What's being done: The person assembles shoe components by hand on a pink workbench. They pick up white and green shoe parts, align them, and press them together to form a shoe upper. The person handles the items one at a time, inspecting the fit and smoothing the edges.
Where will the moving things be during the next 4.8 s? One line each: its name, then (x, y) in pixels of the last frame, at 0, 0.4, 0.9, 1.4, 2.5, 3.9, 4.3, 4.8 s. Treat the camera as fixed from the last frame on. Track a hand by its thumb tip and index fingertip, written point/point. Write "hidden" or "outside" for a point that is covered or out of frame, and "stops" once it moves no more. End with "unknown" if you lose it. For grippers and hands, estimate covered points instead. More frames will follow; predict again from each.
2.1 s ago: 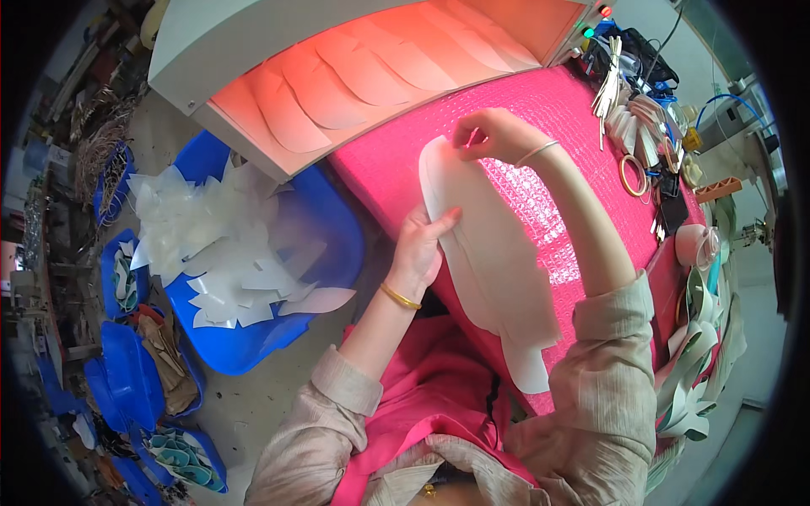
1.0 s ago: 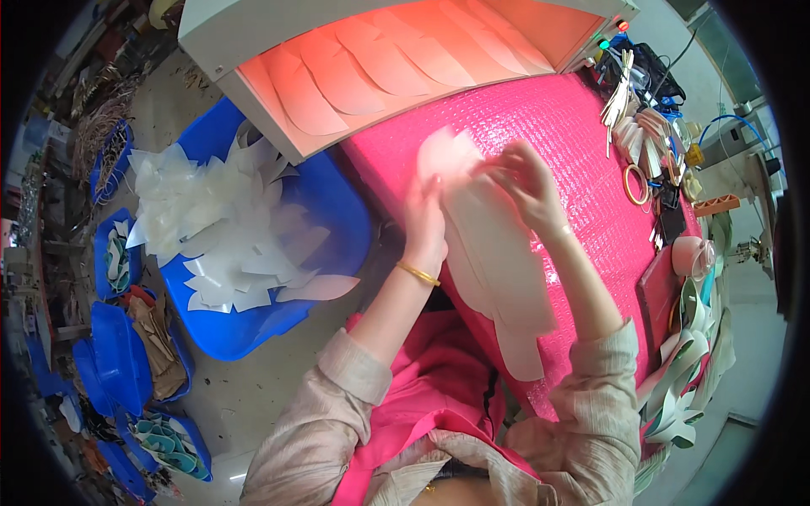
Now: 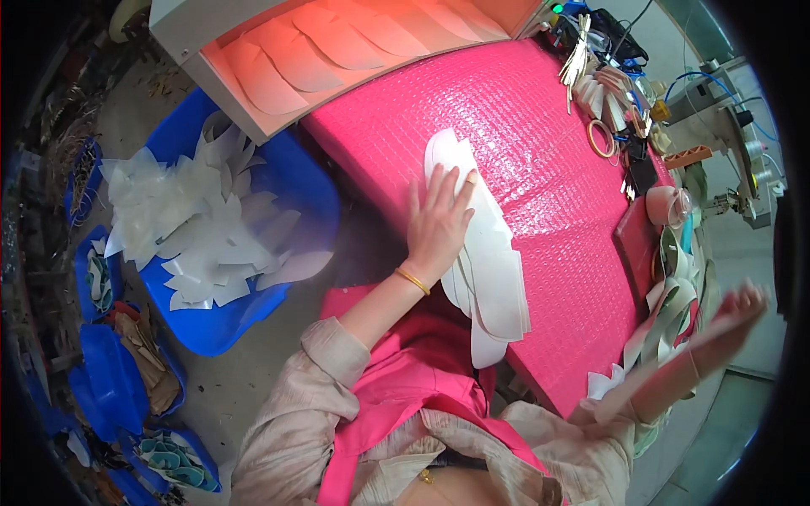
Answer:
stack of long white stiffener pieces: (483, 259) (483, 259) (483, 259) (483, 259) (388, 239) hidden hidden hidden
long white notched heel stiffener: (664, 361) (488, 138) (431, 9) (451, 12) hidden hidden hidden hidden
white, green and teal shoe upper: hidden hidden hidden hidden hidden (670, 299) (676, 302) (707, 380)
left hand: (469, 208)/(472, 169) (470, 111)/(469, 98) (422, 29)/(391, 9) (361, 155)/(376, 144) (354, 340)/(348, 285) (646, 288)/(671, 285) (673, 274)/(675, 252) (653, 288)/(662, 282)
right hand: (750, 299)/(750, 283) (508, 133)/(504, 109) (444, 18)/(443, 9) (438, 25)/(445, 13) (398, 227)/(405, 184) (682, 299)/(681, 299) (671, 298)/(666, 304) (723, 408)/(721, 396)

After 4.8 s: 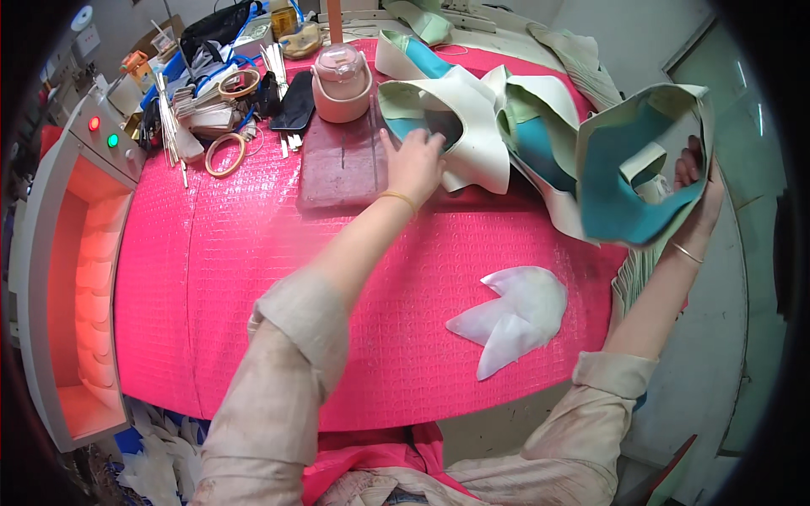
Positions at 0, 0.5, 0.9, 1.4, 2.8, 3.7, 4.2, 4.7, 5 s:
white, green and teal shoe upper: (639, 164) (708, 276) (403, 403) (307, 383) (287, 351) (287, 351) (299, 363) (399, 418) (331, 394)
thin white triangular toe piece: hidden hidden hidden hidden (563, 336) (508, 389) (381, 399) (535, 434) (427, 384)
white shoe upper with teal lining: (544, 145) (540, 176) (507, 189) stops
left hand: (439, 159)/(441, 139) (504, 201)/(518, 179) (374, 290)/(410, 297) (301, 334)/(296, 303) (462, 337)/(464, 333) (497, 396)/(488, 394) (258, 324)/(269, 306) (354, 466)/(385, 405) (292, 400)/(292, 371)
right hand: (715, 151)/(693, 141) (771, 306)/(768, 304) (382, 487)/(391, 463) (358, 497)/(347, 495) (588, 365)/(585, 357) (462, 434)/(469, 421) (412, 385)/(407, 384) (505, 394)/(490, 388) (391, 390)/(378, 400)

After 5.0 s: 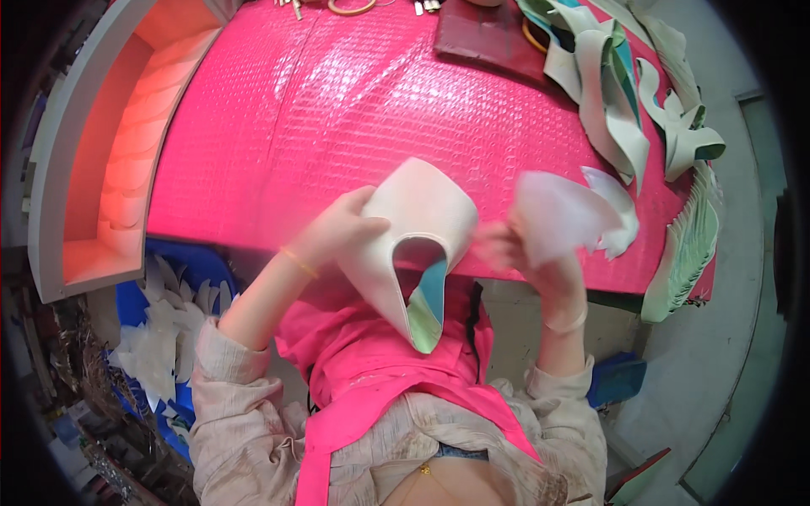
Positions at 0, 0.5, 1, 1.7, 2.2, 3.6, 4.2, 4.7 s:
white, green and teal shoe upper: (415, 243) (371, 262) (372, 256) (373, 257) (367, 255) (332, 246) (305, 126) (289, 103)
thin white triangular toe piece: (559, 215) (378, 224) (354, 211) (357, 202) (358, 212) (340, 195) (307, 58) (286, 48)
left hand: (389, 225)/(392, 198) (350, 246)/(347, 229) (333, 220)/(326, 238) (355, 235)/(349, 207) (340, 256)/(351, 222) (320, 227)/(348, 195) (221, 165)/(226, 146) (218, 152)/(223, 175)
right hand: (521, 216)/(501, 229) (403, 204)/(402, 217) (383, 193)/(397, 212) (375, 193)/(398, 199) (390, 262)/(378, 212) (397, 181)/(390, 179) (346, 36)/(338, 38) (300, 36)/(297, 38)

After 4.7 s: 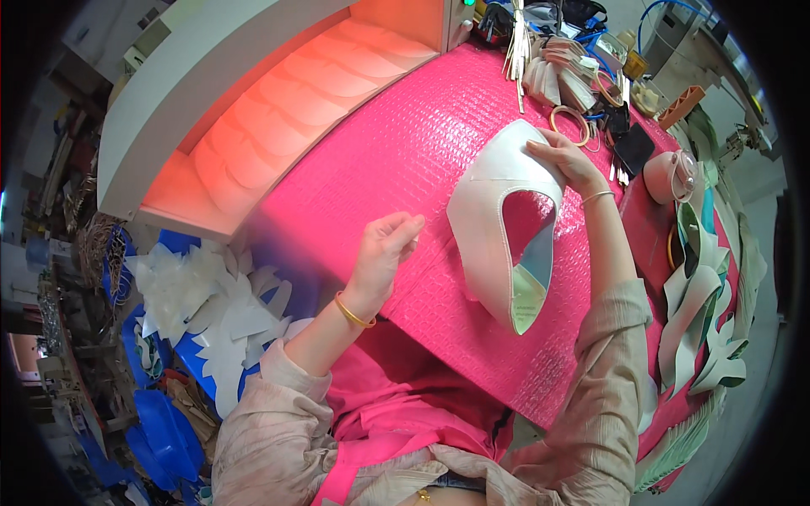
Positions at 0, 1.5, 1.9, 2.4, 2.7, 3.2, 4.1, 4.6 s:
long white notched heel stiffener: (386, 44) (381, 33) (500, 57) (635, 267) (641, 326) (672, 359) (676, 322) (681, 309)
white, green and teal shoe upper: (504, 221) (503, 156) (503, 156) (503, 156) (497, 164) (616, 274) (612, 333) (615, 340)
thin white triangular toe piece: (516, 152) (454, 132) (454, 132) (454, 132) (455, 139) hidden hidden hidden
left hand: (416, 217)/(408, 244) (410, 33)/(414, 28) (533, 20)/(538, 21) (590, 229)/(613, 183) (562, 224)/(545, 211) (618, 293)/(617, 306) (688, 253)/(665, 269) (695, 232)/(674, 247)
right hand: (528, 143)/(517, 136) (594, 250)/(589, 238) (565, 106)/(525, 125) (640, 227)/(629, 215) (638, 297)/(628, 281) (631, 333)/(635, 303) (614, 340)/(659, 300) (630, 320)/(670, 298)

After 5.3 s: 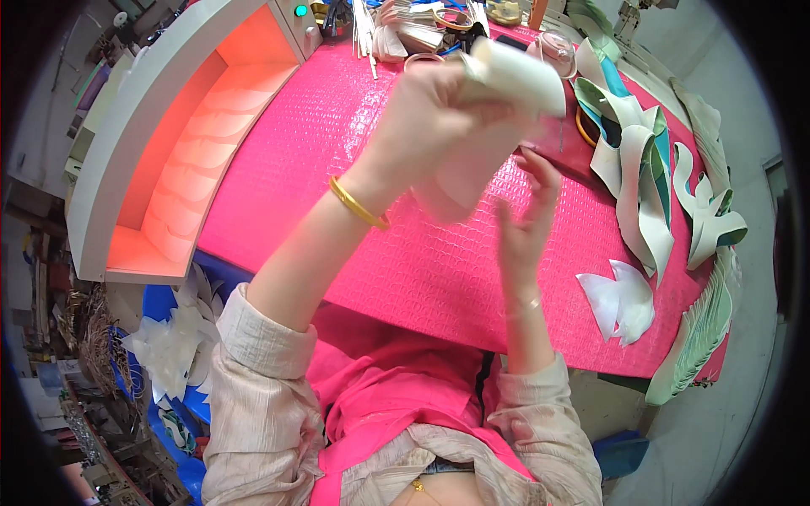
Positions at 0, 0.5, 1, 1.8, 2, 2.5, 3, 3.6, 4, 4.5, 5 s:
long white notched heel stiffener: (513, 89) (497, 244) (442, 219) (425, 250) (423, 263) (425, 267) (455, 250) (460, 253) (416, 200) (418, 193) (444, 206)
white, green and teal shoe upper: (468, 158) (445, 163) (423, 168) (406, 204) (404, 208) (416, 227) (448, 212) (458, 227) (426, 180) (417, 169) (411, 169)
left hand: (509, 118)/(510, 96) (442, 248)/(455, 237) (426, 271)/(438, 256) (418, 290)/(425, 245) (416, 297)/(422, 246) (428, 285)/(403, 214) (431, 276)/(413, 228) (424, 256)/(437, 229) (383, 166)/(407, 167) (377, 162)/(403, 168) (439, 239)/(438, 223)
right hand: (501, 178)/(525, 149) (499, 241)/(509, 216) (448, 172)/(451, 165) (418, 212)/(418, 204) (414, 229)/(417, 220) (435, 180)/(466, 151) (487, 175)/(480, 176) (512, 158)/(495, 175) (422, 254)/(422, 205) (423, 221)/(415, 214) (485, 185)/(458, 184)

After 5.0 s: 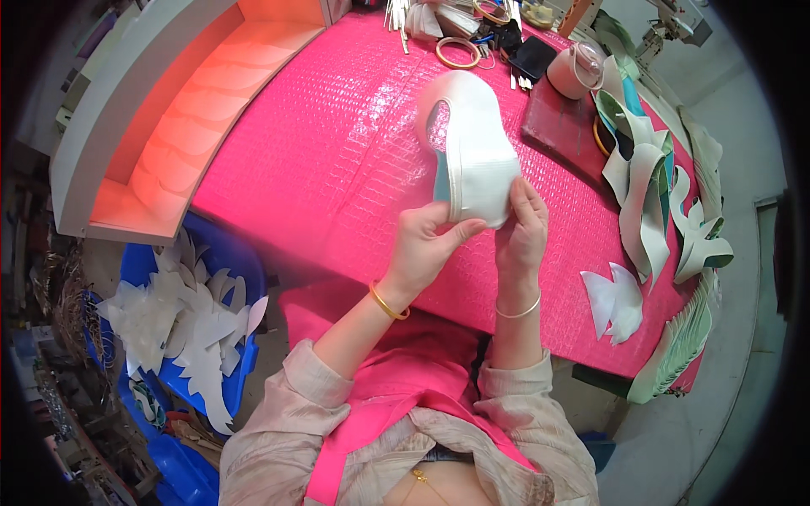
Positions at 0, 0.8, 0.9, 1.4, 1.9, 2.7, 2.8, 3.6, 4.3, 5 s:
long white notched heel stiffener: (483, 187) (459, 186) (444, 178) (396, 133) hidden hidden hidden hidden hidden hidden
white, green and teal shoe upper: (468, 145) (463, 151) (448, 145) (428, 125) (434, 182) (497, 192) (497, 162) (456, 172) (466, 181) (478, 189)
left hand: (476, 219)/(474, 203) (443, 214)/(455, 205) (434, 201)/(442, 191) (418, 164)/(348, 138) (372, 151)/(407, 159) (421, 108)/(485, 120) (438, 109)/(478, 118) (422, 215)/(459, 192) (426, 240)/(439, 227) (431, 312)/(433, 293)
right hand: (525, 174)/(499, 169) (468, 209)/(453, 166) (452, 202)/(444, 164) (409, 173)/(405, 151) (474, 122)/(460, 141) (581, 97)/(551, 97) (579, 101)/(551, 98) (496, 100)/(500, 120) (618, 217)/(637, 189) (674, 347)/(706, 330)

